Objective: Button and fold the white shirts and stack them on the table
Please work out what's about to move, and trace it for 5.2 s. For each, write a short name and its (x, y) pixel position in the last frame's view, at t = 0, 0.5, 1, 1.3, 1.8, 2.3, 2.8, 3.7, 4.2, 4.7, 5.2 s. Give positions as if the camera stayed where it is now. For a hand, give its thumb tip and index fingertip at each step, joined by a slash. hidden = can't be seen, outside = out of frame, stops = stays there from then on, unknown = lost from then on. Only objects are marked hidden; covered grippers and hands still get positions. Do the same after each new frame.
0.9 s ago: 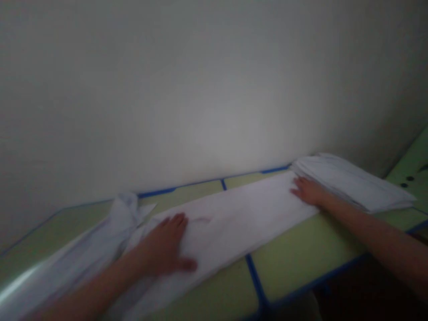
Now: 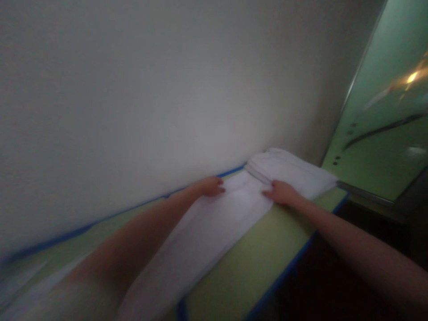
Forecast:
white collared shirt: (201, 241) (218, 231) (213, 234) (217, 228) (218, 222) (210, 214) (195, 212) (194, 215) (194, 220) (209, 223) (210, 224)
left hand: (225, 191)/(222, 187) (241, 174)/(238, 174) (244, 179)/(241, 177) (242, 176)/(246, 172) (239, 165)/(242, 165) (208, 159)/(211, 157) (161, 206)/(165, 205) (160, 215)/(164, 206) (166, 231)/(167, 228) (192, 199)/(194, 196) (192, 201)/(187, 194)
right hand: (265, 193)/(273, 189) (274, 197)/(270, 197) (278, 193)/(278, 194) (266, 196)/(273, 189) (268, 179)/(269, 177) (228, 175)/(226, 158) (167, 249)/(153, 245) (191, 241)/(192, 238) (214, 227)/(209, 231) (211, 196)/(210, 192) (217, 193)/(219, 185)

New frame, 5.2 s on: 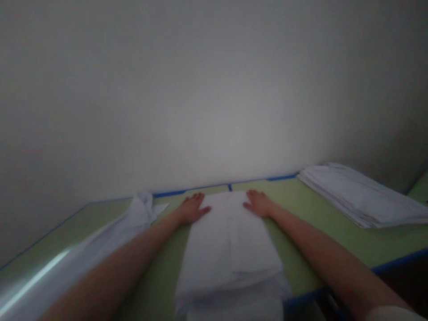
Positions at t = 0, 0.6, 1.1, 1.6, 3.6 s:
white collared shirt: (229, 250) (229, 245) (218, 165) (235, 262) (237, 243)
left hand: (209, 208)/(205, 196) (201, 202)/(201, 200) (186, 151)/(181, 147) (188, 313)/(178, 307) (211, 186)/(213, 182)
right hand: (243, 205)/(246, 194) (247, 195)/(245, 193) (252, 148)/(251, 142) (300, 304)/(290, 290) (258, 183)/(254, 174)

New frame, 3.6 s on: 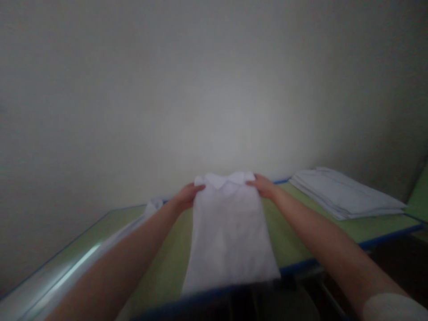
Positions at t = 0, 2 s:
white collared shirt: (229, 234) (374, 184)
left hand: (208, 189)/(210, 186) (310, 165)/(302, 160)
right hand: (245, 185)/(243, 178) (413, 192)/(405, 193)

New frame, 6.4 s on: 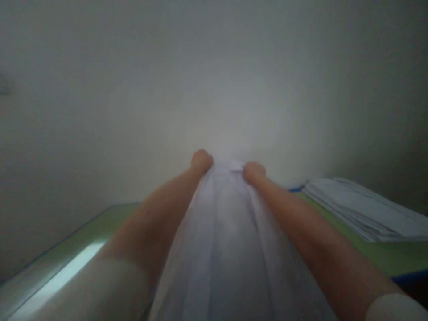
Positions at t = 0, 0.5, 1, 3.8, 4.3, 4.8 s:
white collared shirt: (234, 259) (239, 263) (239, 272) (235, 248) stops
left hand: (209, 158)/(207, 159) (216, 185)/(212, 188) (216, 277)/(190, 288) (231, 192)/(233, 192) (231, 195)/(231, 198) unknown
right hand: (247, 171)/(249, 171) (242, 193)/(247, 191) (275, 296)/(285, 286) (233, 191)/(232, 193) (233, 194)/(232, 195) (234, 195)/(233, 196)

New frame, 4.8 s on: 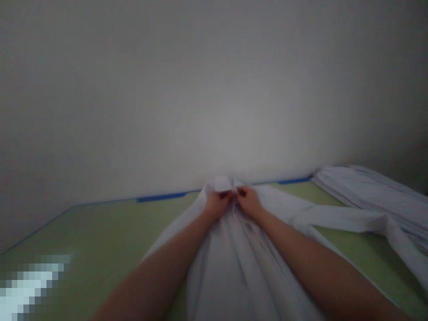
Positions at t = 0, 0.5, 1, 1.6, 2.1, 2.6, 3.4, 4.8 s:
white collared shirt: (237, 270) (239, 276) (240, 277) (242, 279) (241, 281) (242, 283) stops

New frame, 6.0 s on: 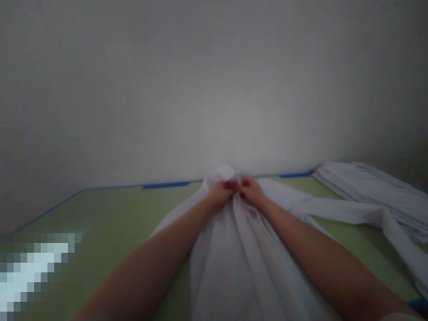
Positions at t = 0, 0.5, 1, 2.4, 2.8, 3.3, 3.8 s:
left hand: (240, 191)/(238, 187) (241, 193)/(238, 194) (238, 194)/(237, 194) (229, 208)/(235, 206) (235, 206)/(236, 205) (240, 203)/(238, 204) (241, 201)/(239, 204)
right hand: (239, 187)/(240, 187) (241, 187)/(242, 183) (242, 198)/(240, 195) unknown

